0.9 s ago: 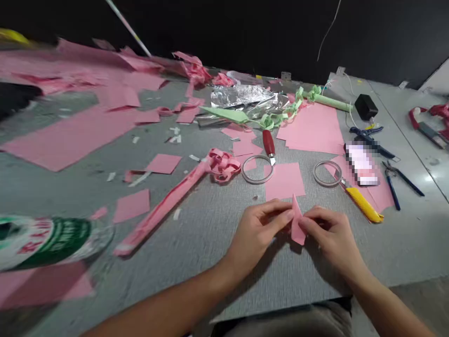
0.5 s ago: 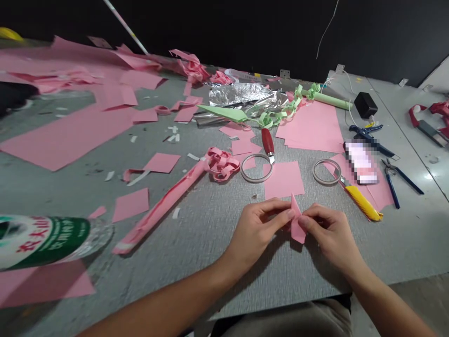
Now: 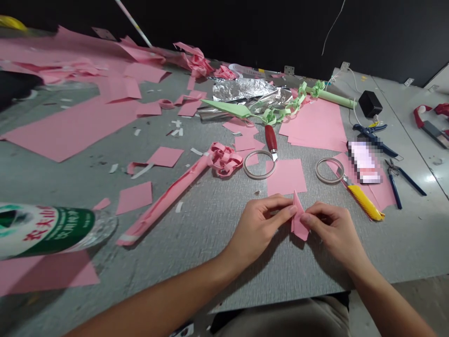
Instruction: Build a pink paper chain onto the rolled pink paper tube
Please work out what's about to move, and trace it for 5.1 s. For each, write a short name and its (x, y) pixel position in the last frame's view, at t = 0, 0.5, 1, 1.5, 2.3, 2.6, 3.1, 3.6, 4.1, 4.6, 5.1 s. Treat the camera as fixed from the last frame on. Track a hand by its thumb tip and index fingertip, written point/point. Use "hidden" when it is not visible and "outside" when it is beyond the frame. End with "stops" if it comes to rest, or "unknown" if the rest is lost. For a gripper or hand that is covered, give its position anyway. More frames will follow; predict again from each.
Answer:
small folded pink paper: (299, 219) (300, 219) (300, 219) (300, 219) (300, 219) (300, 219) (299, 217) (304, 210) (300, 219) (294, 226) (286, 224)
left hand: (298, 208)/(300, 219) (297, 207)/(307, 211) (297, 207)/(307, 211) (298, 208)/(308, 212) (298, 209)/(308, 210) (299, 212)/(307, 214) (298, 210)/(306, 209) (303, 217)/(302, 232) (303, 217)/(303, 226) (297, 215)/(305, 223) (285, 195)/(287, 211)
right hand: (301, 216)/(299, 226) (301, 216)/(296, 223) (301, 218)/(301, 220) (301, 217)/(302, 221) (300, 215)/(301, 221) (299, 216)/(302, 222) (298, 219)/(294, 225) (304, 213)/(298, 222) (301, 220)/(298, 238) (290, 227)/(287, 234) (278, 217)/(288, 236)

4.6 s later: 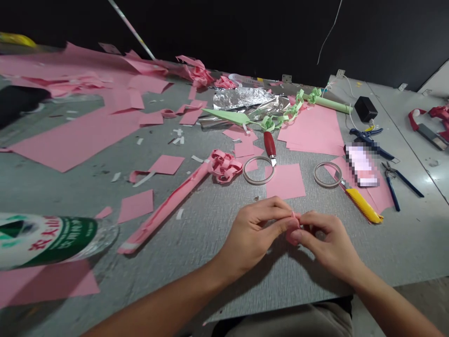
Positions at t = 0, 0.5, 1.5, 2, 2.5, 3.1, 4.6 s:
small folded pink paper: (293, 230) (287, 228) (286, 201) (289, 201) (290, 202) (289, 202) (292, 214)
left hand: (296, 220)/(303, 227) (284, 200)/(286, 216) (287, 202)/(282, 217) (289, 202)/(279, 227) (282, 211)/(291, 215) (281, 207)/(287, 212) (283, 212)/(287, 219)
right hand: (289, 232)/(286, 238) (277, 222)/(288, 241) (283, 214)/(284, 232) (294, 201)/(294, 219) (296, 200)/(295, 217) (291, 204)/(291, 220) (293, 215)/(289, 221)

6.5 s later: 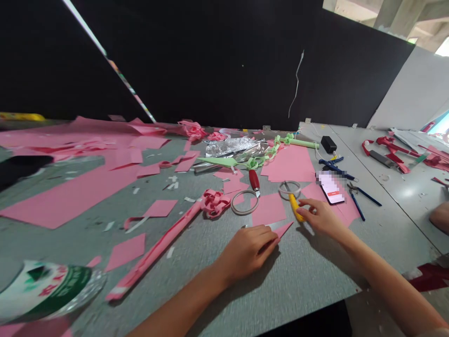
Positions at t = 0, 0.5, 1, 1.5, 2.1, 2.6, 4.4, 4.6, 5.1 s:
yellow utility knife: (296, 208) (277, 204) stops
thin tape roll: (289, 190) (273, 190) (273, 190) (273, 190) (273, 190) (273, 190) (273, 190) (274, 191) (272, 206)
smartphone with lit screen: (331, 187) (329, 185) (333, 180) stops
long rectangular pink paper sheet: (324, 199) (323, 200) (331, 193) (318, 285) (278, 214) (295, 251) (278, 239) (237, 303) (237, 303)
left hand: (276, 240)/(276, 246) (340, 244)/(337, 223) (345, 223)/(339, 204) (315, 325)/(319, 318) (273, 211)/(268, 222) (269, 214)/(261, 215) (273, 224)/(268, 221) (271, 225)/(270, 219) (270, 207)/(272, 195)
right hand: (300, 209)/(298, 205) (330, 199)/(337, 178) (336, 190)/(340, 171) (339, 201)/(336, 195) (281, 205)/(282, 216) (281, 214)/(286, 221) (285, 199)/(281, 196) (281, 196)/(274, 191) (284, 206)/(280, 209)

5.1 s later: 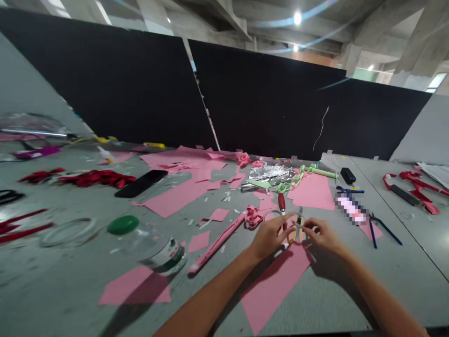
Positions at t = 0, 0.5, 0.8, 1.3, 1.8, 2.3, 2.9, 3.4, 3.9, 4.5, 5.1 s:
thin tape roll: (295, 225) (298, 222) (299, 224) (300, 225) (299, 231) (299, 230) (297, 232) (297, 234) (299, 232) (300, 232) (299, 236)
left hand: (294, 225)/(296, 215) (297, 236)/(297, 233) (300, 240)/(292, 232) (299, 238)/(295, 233) (295, 231)/(294, 235) (296, 231)/(292, 237) (301, 238)/(292, 239) (294, 226)/(296, 230) (300, 237)/(298, 240) (304, 239)/(294, 241) (297, 231)/(295, 229)
right hand: (304, 227)/(301, 228) (302, 241)/(294, 240) (303, 243)/(295, 242) (306, 240)/(297, 240) (304, 237)/(296, 241) (305, 239)/(298, 243) (305, 239)/(298, 243) (307, 237)/(304, 244) (307, 237)/(300, 239) (310, 239)/(304, 242) (308, 241)/(298, 240)

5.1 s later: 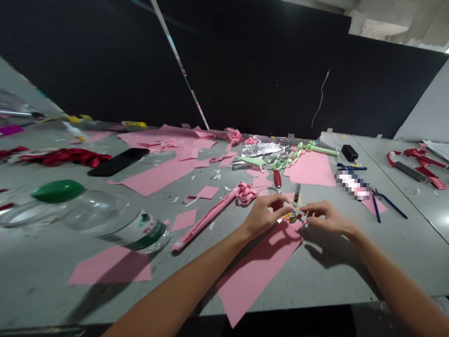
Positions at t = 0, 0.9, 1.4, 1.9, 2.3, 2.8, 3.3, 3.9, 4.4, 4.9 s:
thin tape roll: (295, 212) (296, 208) (304, 201) (299, 210) (301, 207) (314, 194) (322, 196) stops
left hand: (293, 206)/(291, 206) (292, 206)/(294, 209) (295, 210)/(298, 211) (294, 212)/(299, 214) (293, 213)/(297, 215) (278, 192)/(279, 199) (301, 210)/(300, 215) (298, 209)/(300, 212) (299, 211)/(298, 219) (299, 212)/(297, 220)
right hand: (305, 218)/(295, 216) (297, 210)/(294, 216) (297, 212)/(293, 216) (297, 212)/(295, 218) (297, 214)/(293, 219) (306, 208)/(301, 213) (310, 204)/(309, 204) (335, 226)/(341, 229) (330, 199)/(332, 197) (349, 223)/(355, 224)

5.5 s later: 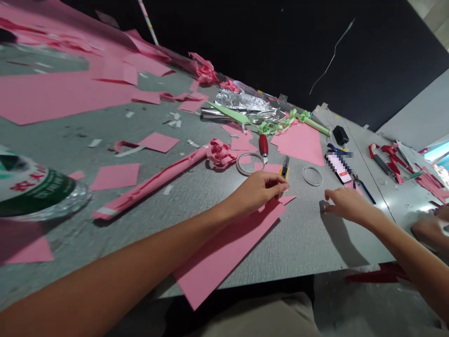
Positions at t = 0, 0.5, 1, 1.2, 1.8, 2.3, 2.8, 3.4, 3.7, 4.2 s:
long rectangular pink paper sheet: (228, 248) (215, 229) (231, 235) (268, 207) (290, 230) (297, 242) (303, 241) stops
left hand: (288, 187)/(288, 195) (221, 210)/(223, 206) (172, 276)/(214, 256) (259, 257)/(286, 241) (284, 184)/(282, 184) (281, 198)/(280, 202) (286, 202)/(275, 210) (282, 199)/(275, 208) stops
right hand: (327, 210)/(327, 204) (280, 220)/(281, 224) (270, 216)/(268, 239) (279, 194)/(277, 204) (281, 217)/(293, 221) (277, 213)/(284, 220) (276, 208)/(280, 219) (276, 208)/(287, 217) stops

